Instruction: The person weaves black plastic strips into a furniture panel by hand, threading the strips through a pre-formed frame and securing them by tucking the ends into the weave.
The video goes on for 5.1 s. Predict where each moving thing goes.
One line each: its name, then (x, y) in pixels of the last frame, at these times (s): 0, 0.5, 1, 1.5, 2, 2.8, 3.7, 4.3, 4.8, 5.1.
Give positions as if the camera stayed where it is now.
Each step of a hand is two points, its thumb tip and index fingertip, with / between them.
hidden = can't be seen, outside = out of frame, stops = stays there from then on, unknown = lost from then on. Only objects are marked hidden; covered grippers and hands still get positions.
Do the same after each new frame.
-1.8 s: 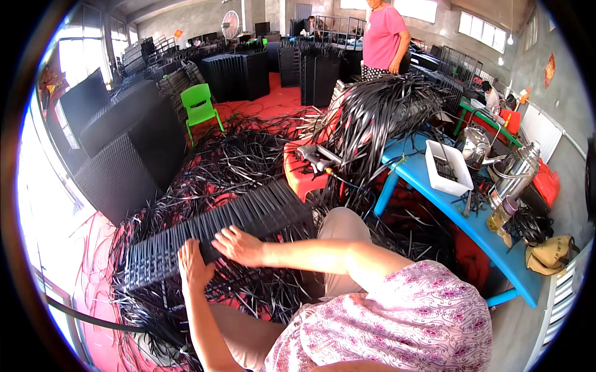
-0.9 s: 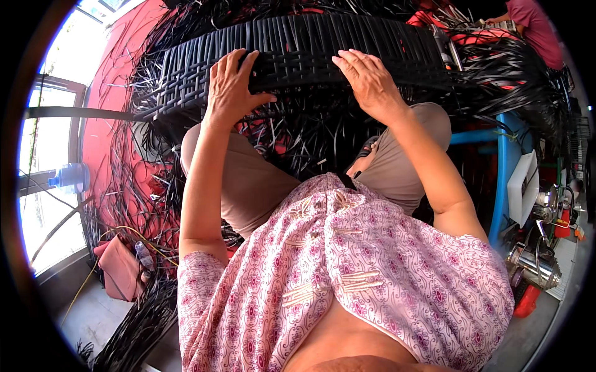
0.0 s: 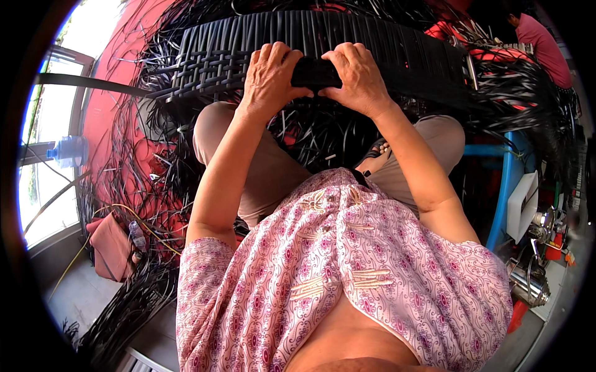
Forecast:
black woven furniture panel: (315, 51) (330, 51) (320, 52) (315, 53) (300, 49) (318, 45) (338, 47) (324, 51) (322, 55) (329, 49)
left hand: (307, 92)/(301, 54) (252, 93)/(240, 52) (246, 92)/(235, 55) (197, 65)/(192, 61) (175, 66)/(177, 63) (172, 65)/(176, 67) (160, 83)/(165, 72) (170, 75)/(172, 69) (176, 70)/(175, 68) (167, 69)/(166, 66)
right hand: (327, 91)/(325, 56) (268, 88)/(271, 50) (239, 93)/(240, 49) (226, 94)/(230, 58) (224, 95)/(226, 62) (224, 91)/(229, 62) (315, 94)/(329, 56) (342, 89)/(358, 55) (429, 102)/(437, 74) (432, 98)/(437, 71)

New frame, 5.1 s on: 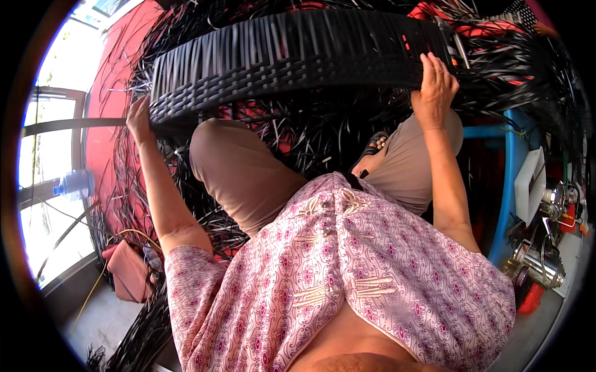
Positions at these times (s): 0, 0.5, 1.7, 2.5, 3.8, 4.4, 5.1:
black woven furniture panel: (298, 51) (290, 76) (303, 73) (317, 60) (276, 66) stops
left hand: (144, 102)/(143, 99) (140, 118)/(142, 109) (353, 119)/(359, 75) (427, 140)/(436, 92) (411, 165)/(407, 115) unknown
right hand: (424, 86)/(424, 54) (409, 114)/(414, 81) (387, 113)/(402, 91) (465, 112)/(465, 109) (446, 186)/(448, 185) (451, 182)/(451, 184) (454, 178)/(454, 181)

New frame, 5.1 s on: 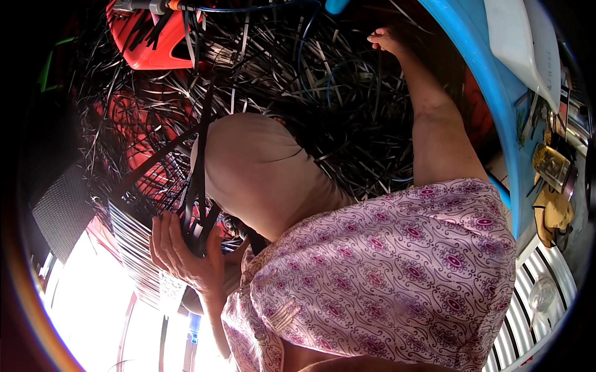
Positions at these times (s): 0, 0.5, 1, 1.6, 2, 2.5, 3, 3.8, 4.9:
black woven furniture panel: (144, 259) (144, 252) (145, 243) (156, 258) (147, 252) (150, 278) stops
black plastic strip: hidden hidden (384, 66) (420, 50) (204, 177) (265, 262) (266, 282) (236, 270) (247, 282)
left hand: (217, 223)/(171, 213) (205, 216)/(168, 207) (202, 196)/(178, 183) (232, 211)/(227, 203) (225, 196)/(205, 182) (236, 301)/(228, 262) (220, 298)/(207, 285) (146, 307)/(159, 312) (289, 277)/(290, 250)
right hand: (368, 37)/(372, 38) (370, 39)/(375, 40) (403, 49)/(408, 45) (439, 58)/(435, 65) (312, 217)/(282, 206) (244, 247)/(242, 238) (248, 284)/(250, 281) (288, 236)/(287, 221) (245, 302)/(233, 293)

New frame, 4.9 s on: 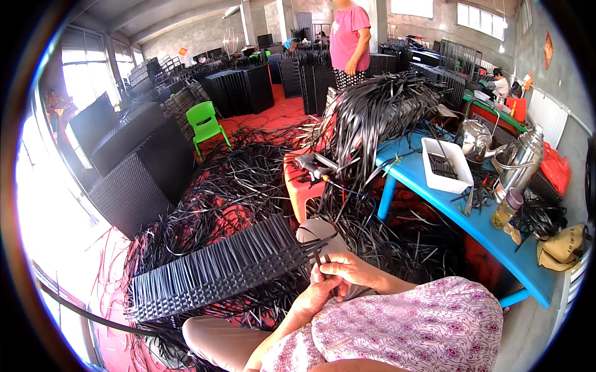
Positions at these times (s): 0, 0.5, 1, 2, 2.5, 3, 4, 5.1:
black plastic strip: (322, 270) (324, 273) (324, 270) (331, 285) (328, 284) (324, 281) (321, 278) (320, 274)
left hand: (343, 279)/(347, 273) (317, 269)/(316, 260) (315, 268)/(313, 262) (320, 278)/(319, 274) (322, 278)/(319, 273) (322, 279)/(319, 275) (318, 274)/(317, 272) (313, 273)/(313, 272)
right hand: (322, 266)/(314, 266) (325, 277)/(323, 286) (326, 275)/(324, 286) (328, 288)/(324, 297) (329, 282)/(319, 286) (325, 282)/(321, 287) (325, 277)/(319, 283) (326, 276)/(323, 283)

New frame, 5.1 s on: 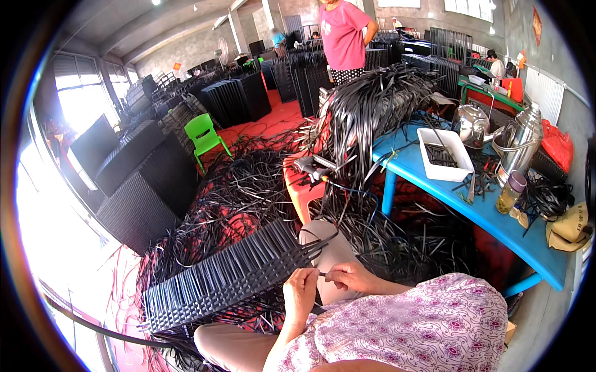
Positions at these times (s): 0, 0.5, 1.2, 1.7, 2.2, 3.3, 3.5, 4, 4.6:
black woven furniture panel: (225, 278) (225, 278) (225, 278) (225, 278) (225, 278) (231, 284) (231, 284) (235, 288) (237, 296)
black plastic strip: (322, 274) (321, 275) (320, 275) (320, 273) (325, 274) (336, 272) (327, 240) (297, 225) (289, 240)
left hand: (315, 273)/(315, 273) (311, 272)/(314, 274) (313, 274)/(315, 274) (313, 273)/(312, 276) (318, 273)/(317, 275) (272, 270)/(271, 269) (270, 271)/(270, 269) (281, 282)/(274, 277) (298, 297)/(275, 286)
right hand: (329, 276)/(327, 283) (328, 277)/(324, 279) (327, 278)/(325, 281) (326, 276)/(326, 279) (330, 276)/(328, 278) (339, 274)/(340, 276) (332, 244)/(332, 247) (282, 217)/(281, 219) (265, 234)/(267, 239)

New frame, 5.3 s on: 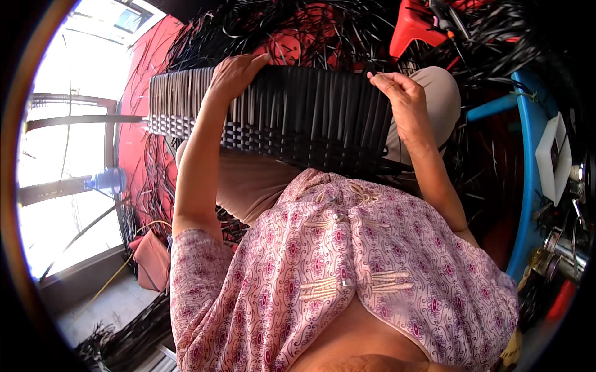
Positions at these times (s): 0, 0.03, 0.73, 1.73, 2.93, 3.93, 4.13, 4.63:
black woven furniture panel: (261, 112) (263, 112) (279, 107) (289, 78) (283, 73) (272, 79) (271, 75) (275, 73)
black plastic strip: (365, 73) (365, 74) (334, 54) (386, 74) (370, 84) (344, 46) (353, 51) (346, 61)
left hand: (266, 56)/(260, 64) (267, 55)/(262, 64) (268, 44)/(258, 53) (295, 8)/(281, 5) (364, 79)/(358, 74) (321, 46)/(321, 46) (335, 67)/(326, 63) (334, 68)/(326, 60)
right hand: (376, 79)/(372, 77) (376, 79)/(372, 78) (391, 74)/(389, 76) (400, 78)/(398, 80) (376, 86)/(381, 89) (359, 61)/(353, 61) (368, 56)/(362, 59) (358, 65)/(363, 73)

